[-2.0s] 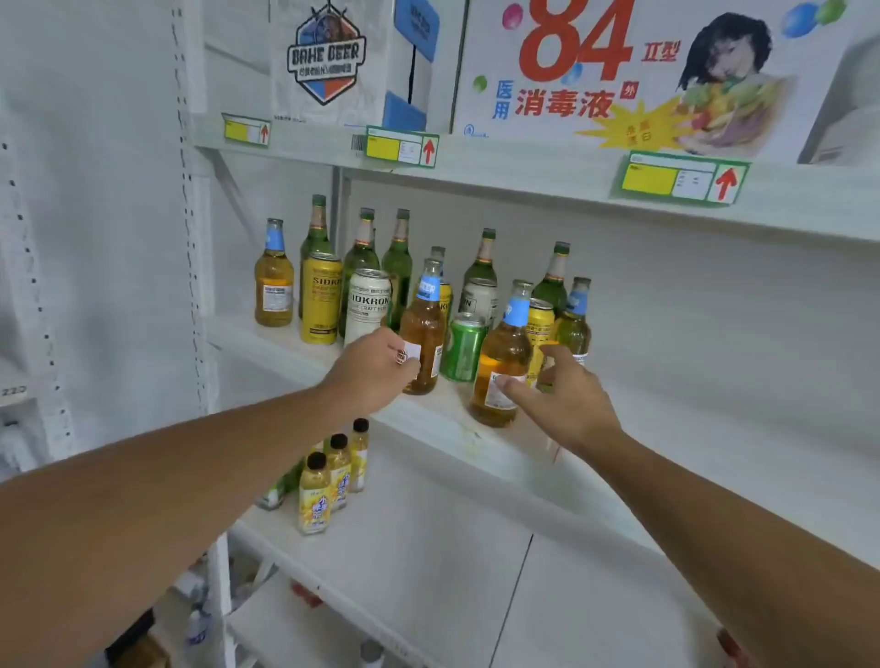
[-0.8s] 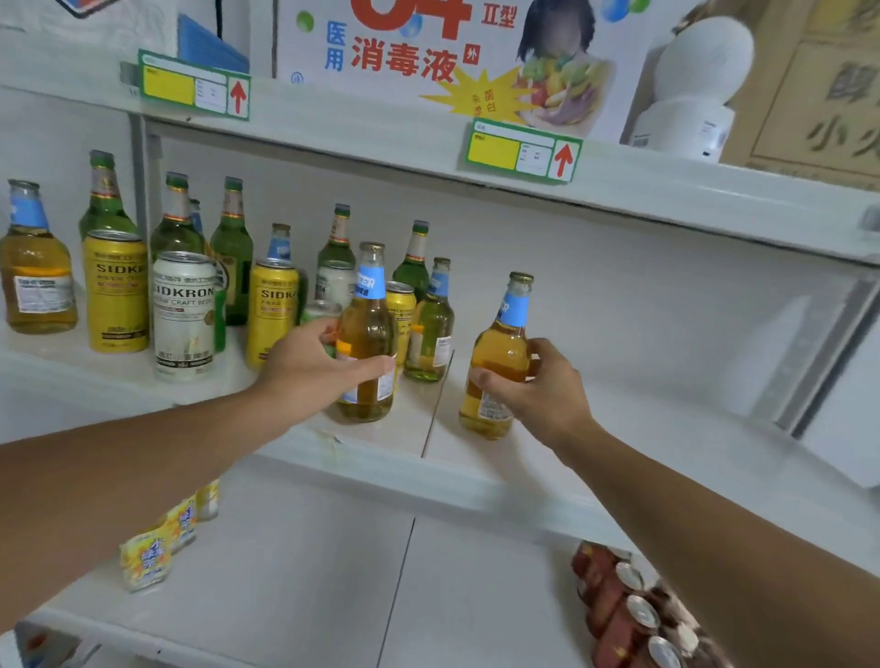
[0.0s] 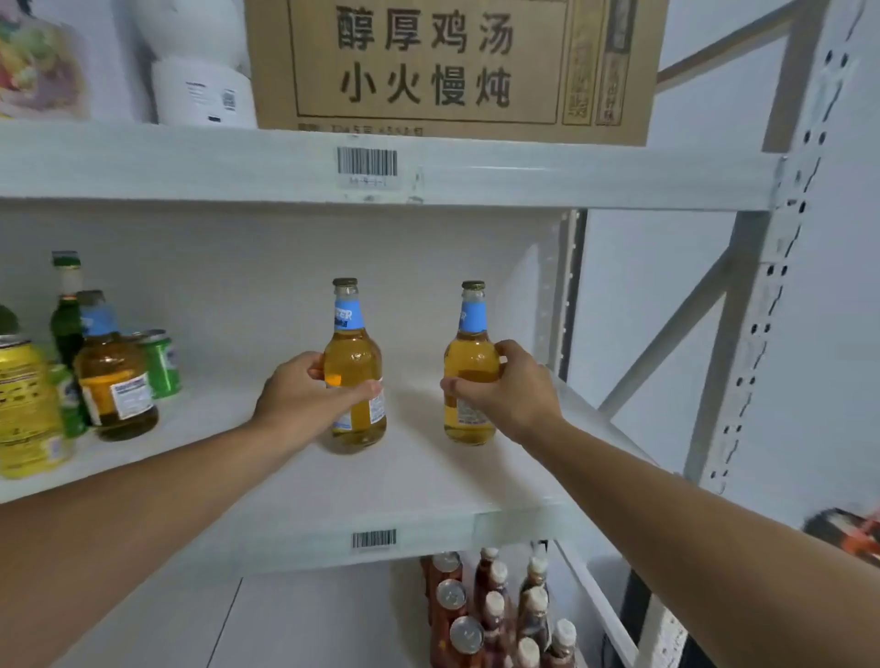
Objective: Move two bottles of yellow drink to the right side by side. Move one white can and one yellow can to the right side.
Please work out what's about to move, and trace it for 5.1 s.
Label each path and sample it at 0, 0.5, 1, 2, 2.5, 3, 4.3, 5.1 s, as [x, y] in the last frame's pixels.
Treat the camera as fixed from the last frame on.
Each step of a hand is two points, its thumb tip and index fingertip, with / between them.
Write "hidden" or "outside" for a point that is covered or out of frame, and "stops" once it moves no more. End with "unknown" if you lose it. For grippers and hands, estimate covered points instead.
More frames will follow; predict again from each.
yellow drink bottle with blue neck label: [353, 372] [425, 348] [436, 335] [535, 350] [532, 344] stops
yellow drink bottle with blue neck label: [470, 369] [527, 353] [514, 334] [510, 322] stops
left hand: [382, 384]/[350, 376] [444, 360]/[422, 352] [454, 350]/[436, 342] [556, 362]/[531, 352] [556, 354]/[522, 349] [520, 364]/[485, 342] outside outside
right hand: [444, 380]/[481, 353] [504, 360]/[535, 344] [494, 340]/[526, 326] [568, 369]/[567, 378] [576, 387]/[578, 396] [556, 391]/[556, 386] outside outside/[30, 386]

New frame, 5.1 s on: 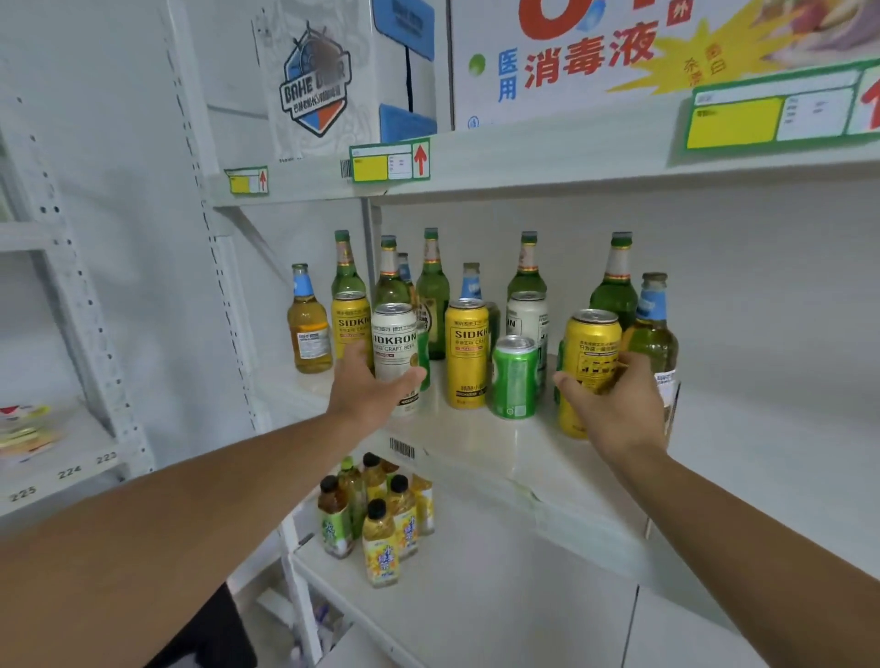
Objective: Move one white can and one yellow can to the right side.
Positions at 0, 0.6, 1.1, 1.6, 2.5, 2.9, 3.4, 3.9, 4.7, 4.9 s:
tall white beer can: [395, 357] [401, 368] [606, 412] outside outside outside outside outside outside outside
tall yellow beer can: [588, 372] [597, 385] [834, 454] outside outside outside outside outside stops
left hand: [428, 372]/[383, 343] [426, 380]/[401, 358] [638, 436]/[609, 392] outside outside outside outside outside outside outside
right hand: [560, 374]/[606, 361] [576, 381]/[612, 370] [796, 447]/[856, 438] outside outside outside outside outside outside outside

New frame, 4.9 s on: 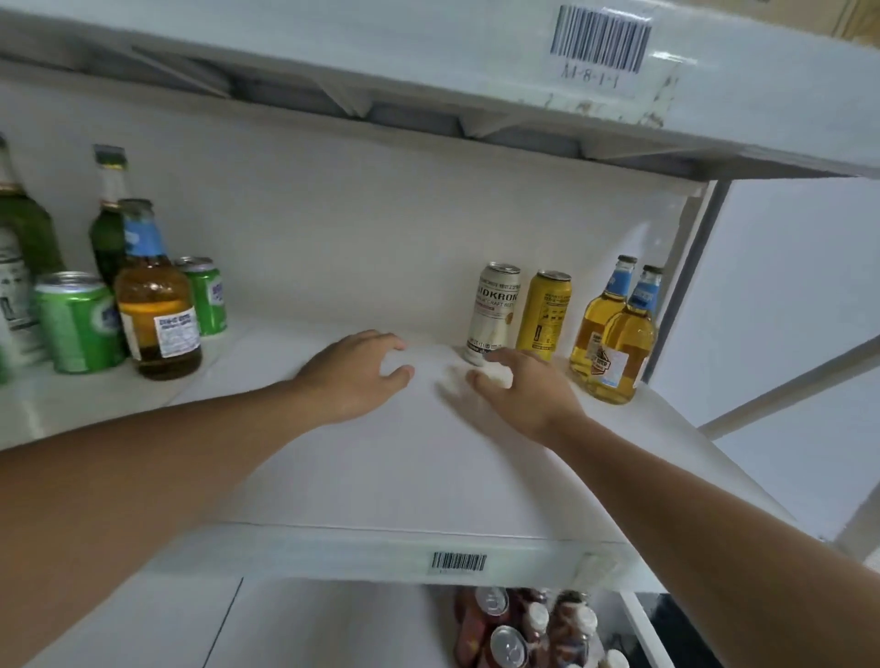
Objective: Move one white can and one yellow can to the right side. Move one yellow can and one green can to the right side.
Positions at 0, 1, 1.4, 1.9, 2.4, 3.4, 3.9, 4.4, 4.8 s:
tall yellow beer can: outside outside outside outside outside outside [382, 408] [507, 375] [553, 358]
short green can: outside outside outside outside outside [308, 417] [558, 435] [614, 413] [654, 400]
left hand: [413, 366]/[405, 345] outside outside outside outside [15, 434]/outside [425, 410]/[388, 375] [541, 383]/[505, 352] [578, 366]/[552, 343]
right hand: [472, 368]/[485, 350] [42, 457]/[95, 398] outside outside outside [253, 440]/[325, 393] [550, 456]/[583, 402] [604, 427]/[633, 387] [639, 407]/[674, 378]

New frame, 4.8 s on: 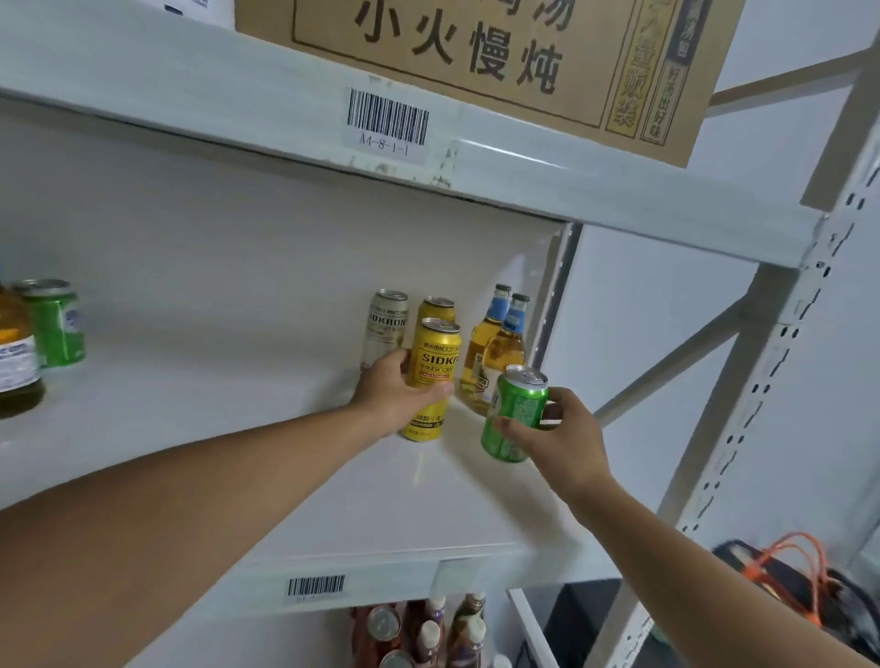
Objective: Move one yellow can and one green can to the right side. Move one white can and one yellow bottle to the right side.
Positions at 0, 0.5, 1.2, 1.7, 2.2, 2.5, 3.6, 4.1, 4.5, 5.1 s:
tall yellow beer can: [432, 379] [447, 362] [438, 363] stops
short green can: [516, 413] [513, 406] [489, 421] [363, 395] [314, 372] [319, 354] stops
left hand: [452, 385]/[432, 365] [468, 370]/[434, 358] [391, 407]/[381, 391] [256, 405]/[253, 383] [207, 377]/[212, 368] [216, 373]/[221, 365] [201, 394]/[208, 369] outside outside outside
right hand: [500, 420]/[532, 393] [502, 417]/[526, 385] [482, 429]/[499, 398] [341, 405]/[378, 376] [291, 376]/[335, 355] [298, 360]/[334, 342] [238, 401]/[272, 374] [106, 453]/[147, 406] outside outside

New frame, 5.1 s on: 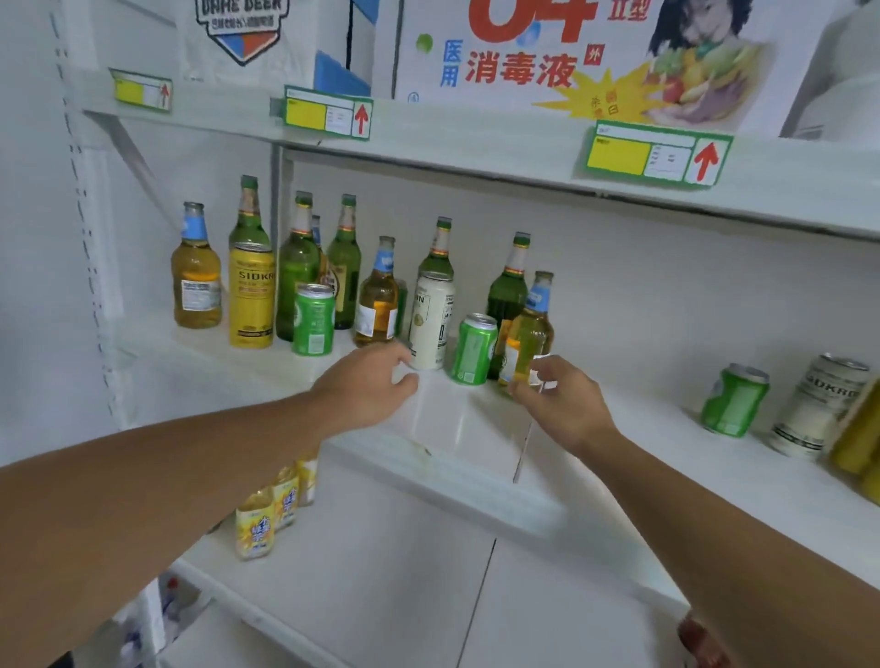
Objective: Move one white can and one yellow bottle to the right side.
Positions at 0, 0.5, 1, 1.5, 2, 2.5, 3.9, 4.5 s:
tall white beer can: [430, 321] [431, 320] [430, 321] [424, 326] [493, 357] [784, 476] [872, 435] [864, 433]
yellow drink bottle with blue neck label: [528, 339] [527, 342] [527, 342] [551, 342] [651, 391] outside outside outside
left hand: [415, 375]/[409, 358] [443, 326]/[410, 299] [449, 322]/[428, 304] [446, 330]/[428, 307] [521, 365]/[502, 333] [848, 495]/[795, 452] outside/[849, 420] outside/[838, 422]
right hand: [510, 382]/[523, 368] [506, 352]/[546, 329] [505, 349]/[537, 331] [523, 346]/[562, 329] [617, 400]/[668, 376] outside outside outside

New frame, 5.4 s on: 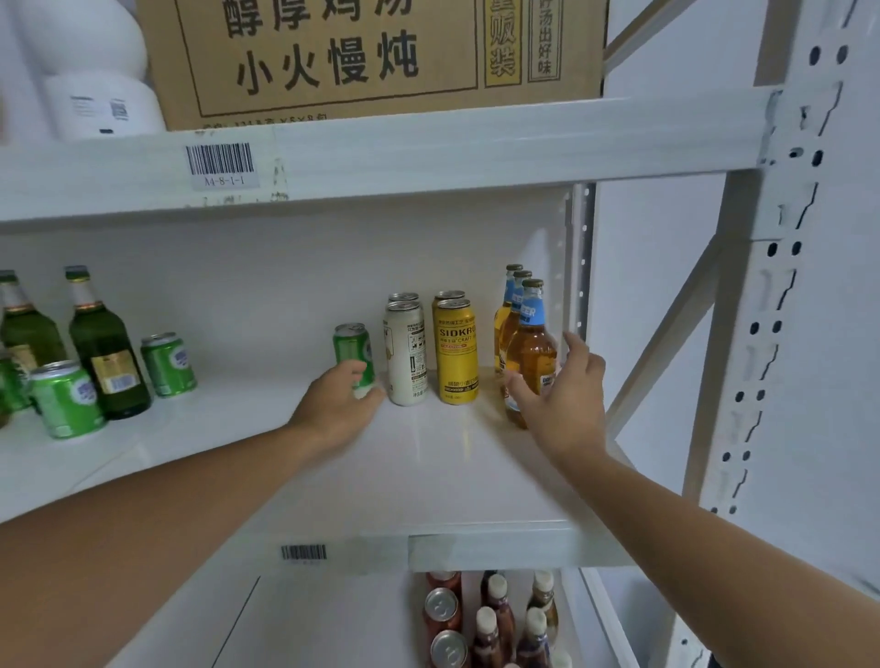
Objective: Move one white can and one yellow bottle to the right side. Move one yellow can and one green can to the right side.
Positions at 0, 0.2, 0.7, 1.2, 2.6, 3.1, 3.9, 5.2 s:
short green can: outside outside outside outside outside outside outside [138, 464]
left hand: [381, 388]/[365, 368] [381, 411]/[366, 391] [193, 463]/[200, 429] outside outside outside outside outside
right hand: [510, 371]/[566, 331] [501, 389]/[534, 355] [282, 458]/[313, 405] outside outside outside outside [14, 488]/[110, 432]

